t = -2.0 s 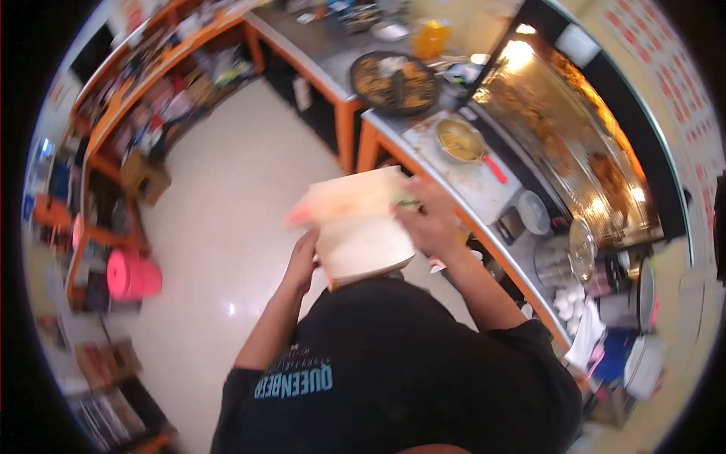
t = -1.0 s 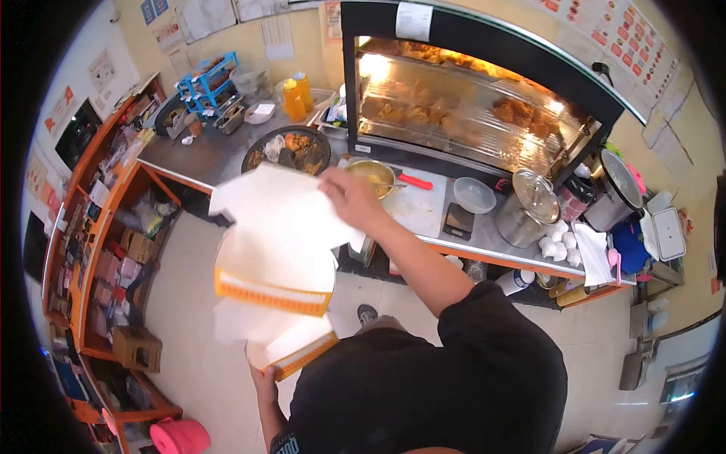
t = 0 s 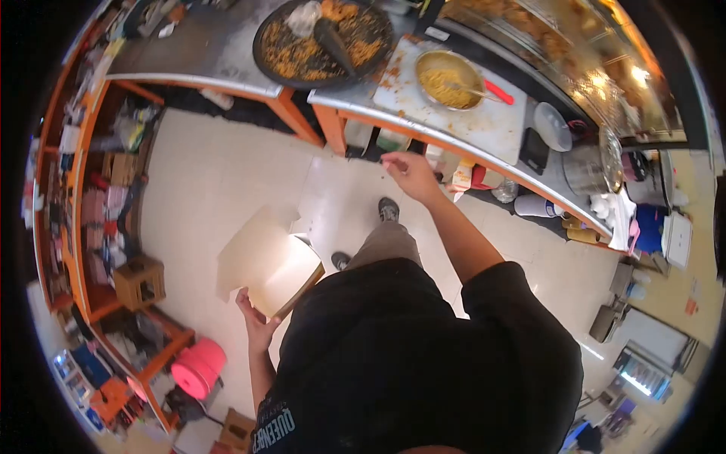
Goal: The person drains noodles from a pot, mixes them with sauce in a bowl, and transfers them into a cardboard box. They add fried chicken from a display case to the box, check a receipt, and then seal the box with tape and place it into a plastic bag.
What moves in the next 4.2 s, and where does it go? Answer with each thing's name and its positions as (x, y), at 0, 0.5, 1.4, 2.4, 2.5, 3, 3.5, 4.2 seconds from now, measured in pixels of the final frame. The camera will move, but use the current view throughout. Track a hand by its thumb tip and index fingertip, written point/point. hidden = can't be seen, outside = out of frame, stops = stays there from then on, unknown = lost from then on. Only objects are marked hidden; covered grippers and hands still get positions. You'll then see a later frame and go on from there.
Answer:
printed cardboard takeout box: (272, 270) (311, 116) (347, 20) outside outside outside (212, 38) (214, 30)
steel mixing bowl: (449, 81) (449, 81) (460, 28) outside outside outside (378, 20) (369, 20)
metal fork: (471, 91) (471, 91) hidden outside hidden hidden hidden (364, 19)
cooked yellow noodles: (446, 87) (446, 87) (462, 30) outside outside (316, 7) (209, 47) (219, 43)
left hand: (279, 318)/(247, 285) (280, 152)/(259, 137) (314, 12)/(312, 8) unknown
right hand: (387, 166)/(388, 160) (500, 94)/(501, 90) (503, 55)/(506, 58) outside outside outside (396, 34)/(400, 35) (403, 29)/(412, 42)

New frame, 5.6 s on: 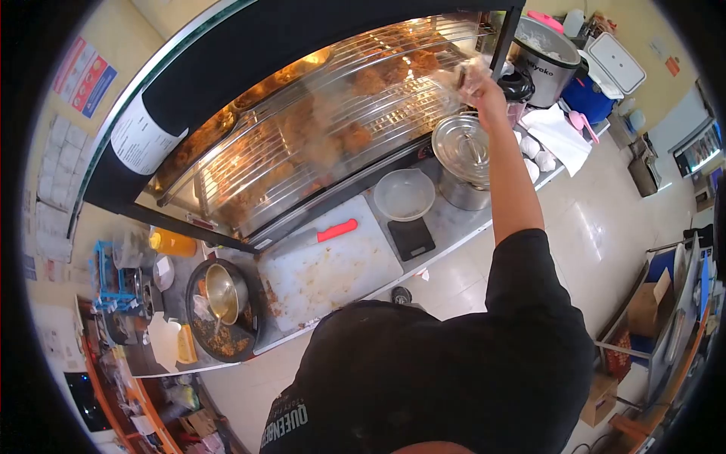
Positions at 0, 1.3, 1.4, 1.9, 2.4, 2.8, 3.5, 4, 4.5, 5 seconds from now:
small clear plastic bag: (457, 79) (445, 61) (447, 60) (470, 148) (439, 282) (309, 293) (170, 352) (252, 274) (274, 281) (274, 281)
piece of fried chicken: (424, 62) (432, 56) (431, 58) (463, 126) (434, 257) (309, 274) (176, 336) stops
sliding glass display case door: (284, 153) (284, 153) (284, 153) (308, 125) (340, 104) (291, 130) stops
printed order receipt: (145, 136) (145, 136) (145, 136) (145, 136) (145, 136) (145, 136) (145, 136) (145, 136) (145, 136) (128, 247)
left hand: (301, 369)/(304, 368) (278, 336)/(282, 332) (276, 328)/(280, 323) (377, 160)/(363, 134) (408, 152)/(411, 124) (257, 351)/(260, 345) outside/(249, 449) (216, 399)/(219, 395) (227, 365)/(230, 364) (152, 344)/(148, 331)
right hand: (476, 79)/(470, 70) (449, 60)/(446, 55) (443, 62)/(444, 59) (476, 132)/(466, 120) (446, 266)/(440, 252) (313, 275)/(312, 267) (177, 341)/(181, 340) (274, 278)/(279, 264) (229, 179)/(236, 146) (113, 271)/(96, 230)

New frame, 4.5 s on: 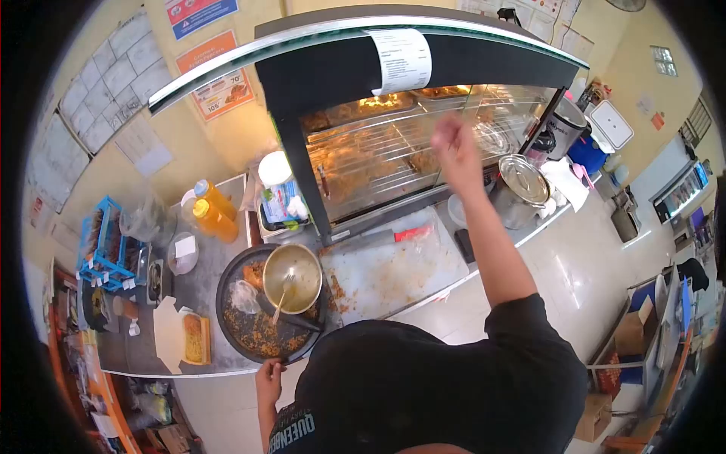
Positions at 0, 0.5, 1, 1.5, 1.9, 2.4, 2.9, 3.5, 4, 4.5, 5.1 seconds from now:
printed cardboard takeout box: (184, 337) (184, 337) (184, 337) (188, 336) (206, 325) (180, 339) (162, 351) (164, 349) (169, 353) (141, 341) (141, 341)
cooked yellow noodles: (194, 345) (194, 345) (194, 345) (197, 342) (214, 331) (186, 344) (167, 357) (167, 354) (171, 357) (144, 345) (144, 345)
piece of fried chicken: (193, 325) (193, 325) (192, 325) (190, 325) (206, 313) (186, 336) (159, 345) (160, 347) (164, 348) (156, 338) (156, 338)
printed order receipt: (402, 60) (324, 145) (155, 386) (130, 448) (99, 410) (84, 365) (75, 354) (75, 353) (89, 354) (106, 356) (97, 357)
left hand: (278, 364)/(280, 364) (249, 302)/(244, 283) (179, 402)/(138, 373) (149, 451)/(122, 439) (117, 413)/(98, 404) (102, 371)/(89, 356) (94, 361)/(84, 344) (96, 361)/(87, 344) (110, 363)/(101, 347) (131, 364)/(120, 350) (134, 367)/(124, 352)
right hand: (433, 139)/(442, 119) (323, 149)/(320, 91) (159, 386)/(132, 359) (178, 317)/(174, 303) (192, 305)/(198, 299) (175, 326)/(182, 328) (146, 329)/(153, 332) (150, 336)/(157, 335) (157, 336)/(163, 336) (132, 357)/(131, 352) (129, 364)/(127, 360)

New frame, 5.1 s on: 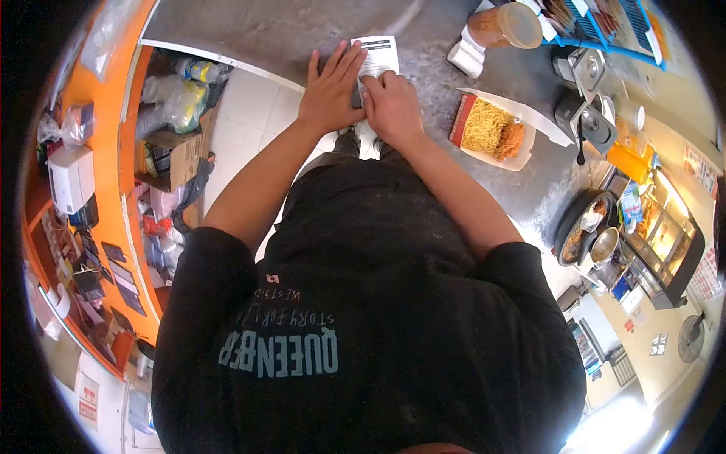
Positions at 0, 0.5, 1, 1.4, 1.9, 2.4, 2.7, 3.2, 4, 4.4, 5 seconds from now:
printed cardboard takeout box: (497, 128) (497, 128) (497, 128) (497, 128) (497, 128) (497, 128) (497, 128) (497, 128) (522, 142) (504, 132) (511, 138)
printed order receipt: (377, 64) (377, 64) (377, 64) (377, 64) (374, 72) (350, 33) (356, 6) (373, 18) stops
left hand: (371, 103)/(363, 53) (374, 106)/(364, 53) (380, 108)/(365, 52) (379, 107)/(364, 51) (377, 99)/(349, 42) (369, 64)/(330, 14) (381, 34)/outside (494, 126)/(517, 85) (512, 161)/(524, 138) (492, 139)/(479, 112) (507, 141)/(483, 130)
right hand: (367, 93)/(367, 81) (377, 96)/(376, 81) (395, 83)/(390, 66) (393, 110)/(385, 96) (439, 52)/(450, 28) outside outside (478, 193)/(476, 178) (554, 172)/(565, 163) (522, 173)/(528, 158) (535, 167)/(530, 162)

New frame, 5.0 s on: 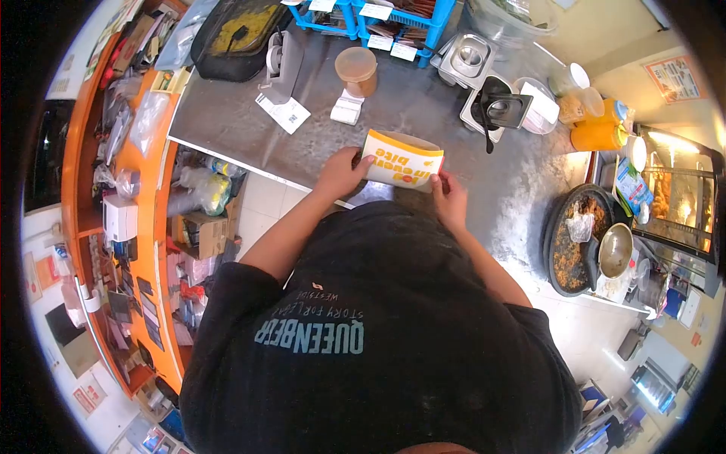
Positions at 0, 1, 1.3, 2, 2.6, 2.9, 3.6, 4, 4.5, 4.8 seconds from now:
printed cardboard takeout box: (403, 160) (392, 187) (392, 187) (284, 164) (252, 144) (252, 144) (253, 144) (254, 144) (254, 143) (242, 146)
left hand: (372, 159)/(359, 160) (369, 170)/(372, 169) (377, 178)/(373, 158) (273, 188)/(270, 141) (237, 166)/(233, 123) (238, 165)/(234, 121) (238, 164)/(234, 121) (238, 164)/(234, 121) (237, 163)/(232, 120) (308, 146)/(319, 124)
right hand: (434, 177)/(434, 176) (416, 172)/(420, 168) (420, 161)/(418, 164) (344, 124)/(358, 106) (337, 130)/(348, 118) (332, 134)/(341, 119) (343, 138)/(348, 129) (346, 138)/(349, 134) stops

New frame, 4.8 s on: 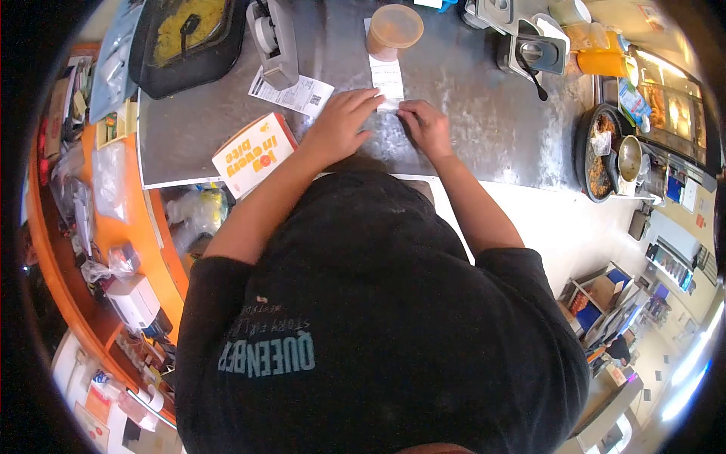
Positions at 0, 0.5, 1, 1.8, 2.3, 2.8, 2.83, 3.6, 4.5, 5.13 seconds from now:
printed cardboard takeout box: (254, 153) (254, 153) (254, 153) (254, 153) (254, 153) (254, 153) (254, 153) (254, 153) (254, 153) (269, 144)
strip of white labels: (387, 83) (390, 77) (387, 92) (393, 88) (379, 80) (384, 95) (384, 93) (394, 64) (378, 63) (344, 128)
small white sticker label: hidden hidden (423, 109) (428, 106) (429, 94) (437, 80) (441, 80) hidden (399, 74) (250, 138)
left hand: (372, 130)/(382, 101) (391, 108)/(388, 105) (384, 130)/(386, 110) (382, 106)/(378, 82) (392, 105)/(385, 83) (389, 99)/(375, 63) (389, 94)/(375, 62) (390, 80)/(381, 77) (395, 98)/(381, 84) (241, 153)/(229, 141)
right hand: (402, 112)/(404, 108) (403, 109)/(405, 104) (433, 119)/(433, 114) (438, 111)/(438, 111) (440, 101)/(439, 100) (445, 96)/(443, 88) (446, 97)/(442, 86) (409, 86)/(416, 51) (411, 83)/(414, 57) (253, 136)/(216, 117)

